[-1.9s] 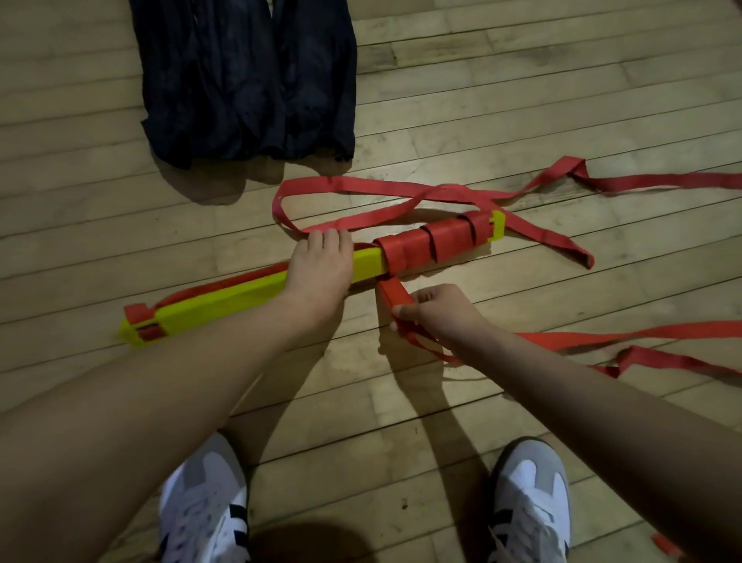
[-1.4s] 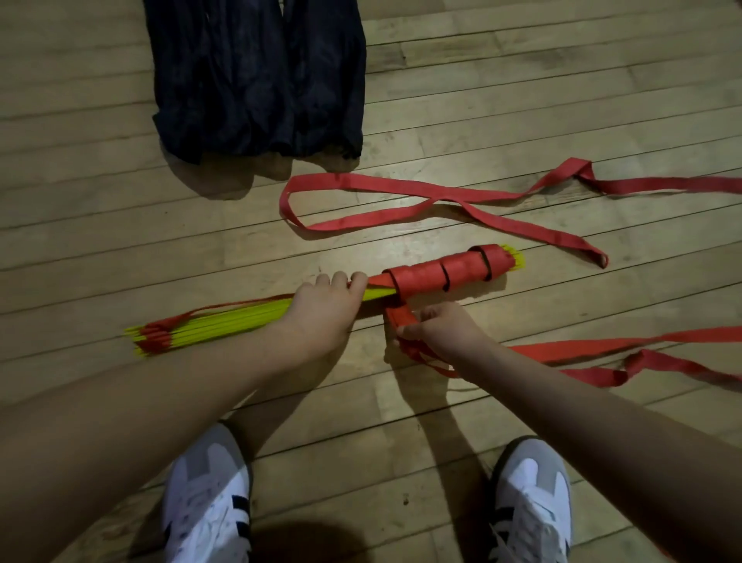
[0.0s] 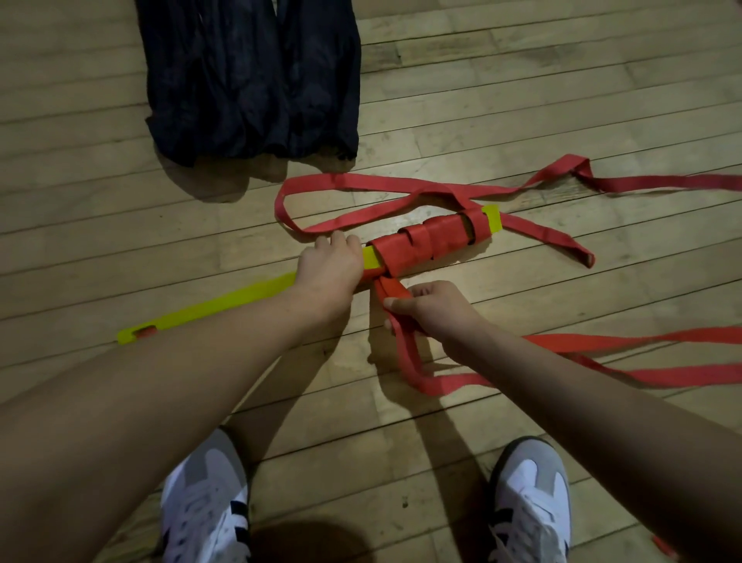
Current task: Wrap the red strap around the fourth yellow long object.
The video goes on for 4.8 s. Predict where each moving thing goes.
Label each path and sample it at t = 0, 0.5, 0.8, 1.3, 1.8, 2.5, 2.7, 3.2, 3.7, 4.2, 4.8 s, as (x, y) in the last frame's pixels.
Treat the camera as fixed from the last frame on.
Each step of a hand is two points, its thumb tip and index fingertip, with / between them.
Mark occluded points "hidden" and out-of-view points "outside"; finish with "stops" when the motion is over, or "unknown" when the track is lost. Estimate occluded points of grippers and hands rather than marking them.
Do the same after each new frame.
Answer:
bundle of yellow slats: (330, 269) (347, 305) (346, 298) (339, 282) (349, 321) (340, 268) (342, 275) (357, 299) (363, 325) (347, 265) (352, 311)
long red strap: (397, 300) (405, 331) (403, 326) (402, 312) (405, 347) (392, 311) (393, 314) (401, 330) (404, 355) (394, 311) (399, 345)
left hand: (338, 273)/(342, 237) (342, 335)/(348, 297) (358, 302)/(358, 264) (354, 297)/(345, 250) (357, 328)/(366, 299) (357, 286)/(335, 240) (333, 294)/(335, 260) (340, 307)/(345, 286) (351, 334)/(357, 300) (330, 275)/(339, 226) (350, 327)/(354, 300)
right hand: (386, 304)/(392, 311) (388, 326)/(396, 330) (394, 347)/(406, 341) (399, 332)/(393, 324) (399, 357)/(395, 354) (388, 319)/(382, 332) (396, 297)/(385, 338) (395, 343)/(392, 343) (393, 359)/(387, 361) (384, 321)/(384, 320) (391, 362)/(382, 354)

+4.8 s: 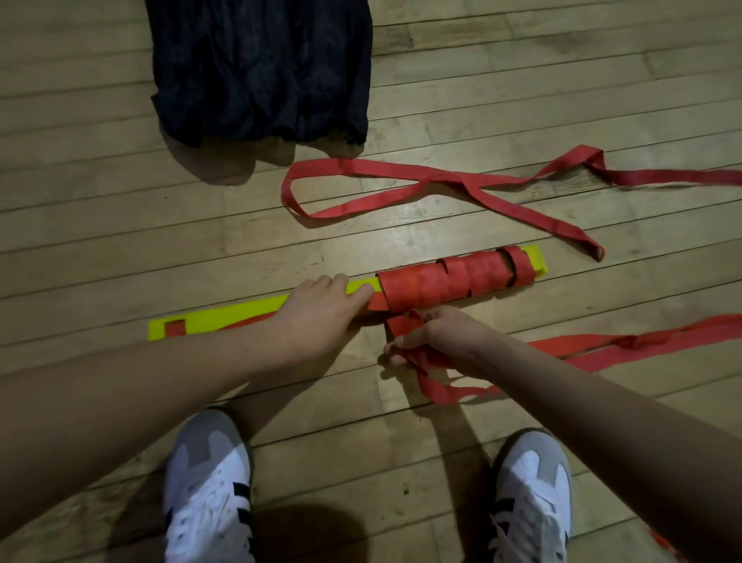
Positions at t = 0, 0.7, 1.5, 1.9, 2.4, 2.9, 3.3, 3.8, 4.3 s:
bundle of yellow slats: (359, 296) (353, 252) (363, 264) (362, 263) (369, 260) (384, 297) (382, 265) (375, 270) (371, 278)
long red strap: (406, 331) (403, 303) (415, 320) (414, 312) (407, 306) (405, 332) (409, 308) (408, 317) (404, 321)
left hand: (357, 312)/(361, 285) (348, 276)/(334, 234) (358, 285)/(351, 236) (351, 282)/(343, 243) (343, 287)/(347, 252) (371, 309)/(365, 282) (359, 280)/(355, 252) (376, 286)/(370, 256) (344, 295)/(352, 261)
right hand: (398, 347)/(388, 339) (387, 317)/(396, 315) (404, 354)/(400, 347) (404, 286)/(389, 334) (404, 302)/(398, 325) (398, 338)/(393, 346) (400, 314)/(402, 319) (403, 310)/(385, 318) (389, 341)/(391, 339)

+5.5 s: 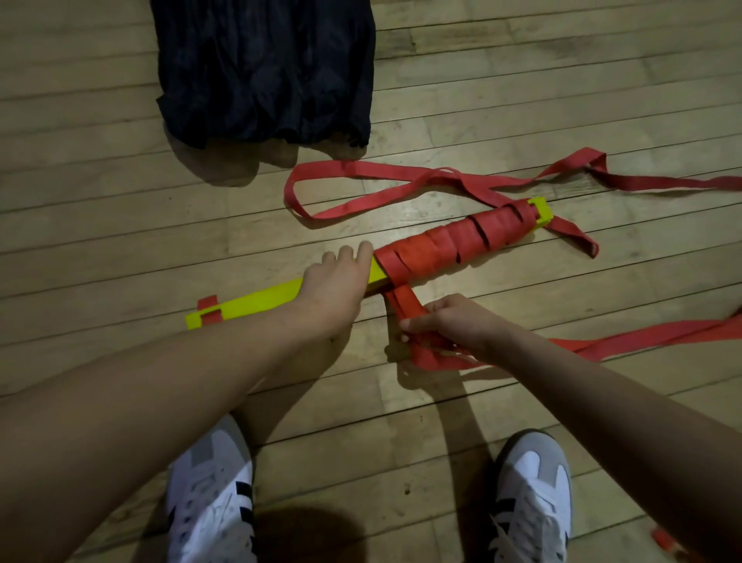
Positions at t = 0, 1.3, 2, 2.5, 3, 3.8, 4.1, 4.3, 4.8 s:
bundle of yellow slats: (377, 269) (367, 248) (382, 293) (374, 258) (380, 272) (371, 258) (379, 265) (388, 286) (393, 283)
long red strap: (409, 311) (400, 289) (405, 332) (409, 308) (406, 309) (396, 307) (396, 309) (400, 319) (407, 317)
left hand: (349, 287)/(357, 246) (344, 269)/(349, 220) (354, 317)/(365, 277) (338, 281)/(344, 238) (361, 294)/(344, 262) (338, 277)/(338, 234) (349, 295)/(341, 267) (350, 320)/(341, 288) (371, 302)/(364, 268)
right hand: (400, 325)/(403, 337) (389, 299)/(390, 306) (394, 351)/(394, 345) (395, 332)/(401, 326) (388, 325)/(391, 324) (394, 322)/(389, 329) (393, 321)/(385, 325) (396, 326)/(386, 329) (402, 321)/(393, 329)

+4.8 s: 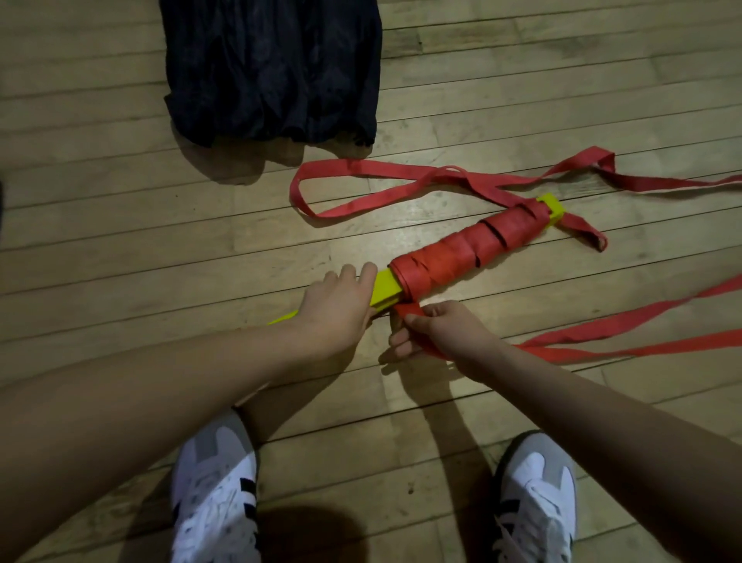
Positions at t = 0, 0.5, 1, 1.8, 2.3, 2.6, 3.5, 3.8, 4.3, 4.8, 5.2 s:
bundle of yellow slats: (397, 282) (386, 252) (399, 289) (393, 258) (405, 291) (403, 261) (379, 230) (389, 250) (394, 268) (398, 255) (412, 285)
long red strap: (410, 316) (405, 296) (418, 326) (410, 306) (418, 324) (414, 302) (404, 295) (400, 296) (408, 312) (403, 307) (416, 326)
left hand: (375, 301)/(367, 266) (358, 273)/(353, 237) (368, 309)/(374, 274) (353, 270)/(353, 245) (373, 322)/(382, 272) (350, 276)/(369, 238) (318, 255)/(327, 202) (351, 285)/(336, 244) (340, 292)/(356, 251) (354, 306)/(343, 261) (383, 325)/(382, 295)
right hand: (406, 320)/(397, 328) (395, 291)/(381, 302) (403, 323)/(395, 330) (397, 309)/(389, 316) (409, 328)/(395, 330) (405, 305)/(396, 308) (396, 303)/(388, 307) (389, 299)/(380, 303) (402, 312)/(389, 316) (394, 309)/(384, 317) (405, 323)/(395, 332)

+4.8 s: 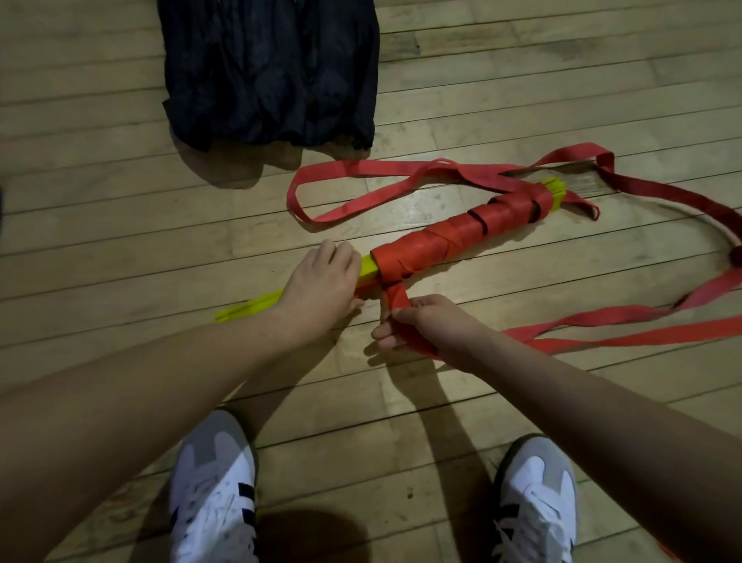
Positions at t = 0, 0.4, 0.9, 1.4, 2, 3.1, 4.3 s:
bundle of yellow slats: (397, 259) (411, 288) (416, 263) (389, 238) (404, 269) (408, 290) (409, 260)
long red strap: (401, 311) (414, 330) (413, 308) (395, 299) (401, 318) (407, 332) (402, 309)
left hand: (353, 310)/(341, 265) (382, 329)/(381, 299) (372, 297)/(371, 254) (324, 263)/(342, 220) (362, 307)/(366, 257) (355, 312)/(366, 275) (346, 279)/(368, 238)
right hand: (392, 313)/(383, 321) (404, 327)/(393, 336) (407, 306)/(398, 317) (384, 304)/(377, 312) (390, 318)/(381, 324) (395, 335)/(388, 342) (400, 320)/(392, 329)

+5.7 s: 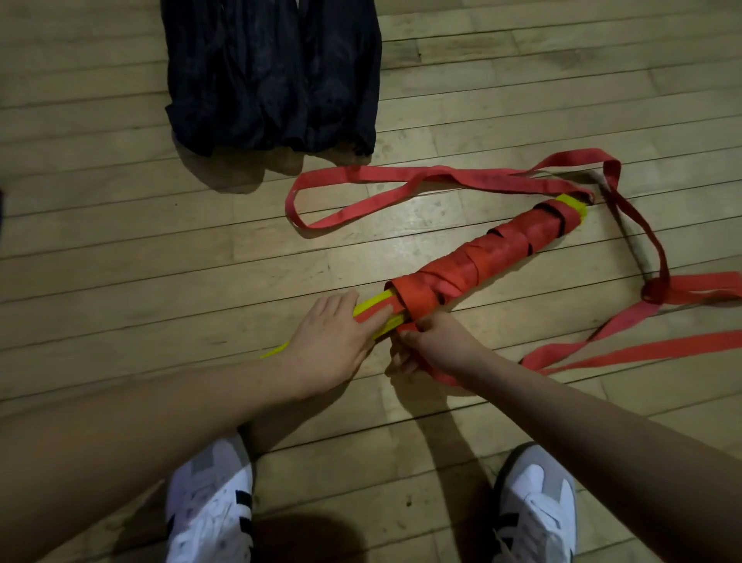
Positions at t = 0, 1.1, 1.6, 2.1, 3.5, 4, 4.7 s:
bundle of yellow slats: (423, 290) (406, 252) (411, 272) (412, 233) (434, 297) (414, 239) (429, 266)
long red strap: (410, 332) (400, 300) (406, 320) (405, 301) (413, 342) (409, 313) (411, 329)
left hand: (370, 342)/(384, 301) (332, 296)/(331, 256) (353, 318)/(359, 285) (340, 274)/(351, 242) (370, 339)/(379, 306) (349, 273)/(358, 227) (363, 338)/(360, 292)
right hand: (404, 338)/(397, 349) (400, 304)/(392, 314) (402, 328)/(396, 336) (407, 303)/(395, 318) (416, 339)/(403, 347) (413, 325)/(408, 336) (409, 335)/(404, 339)

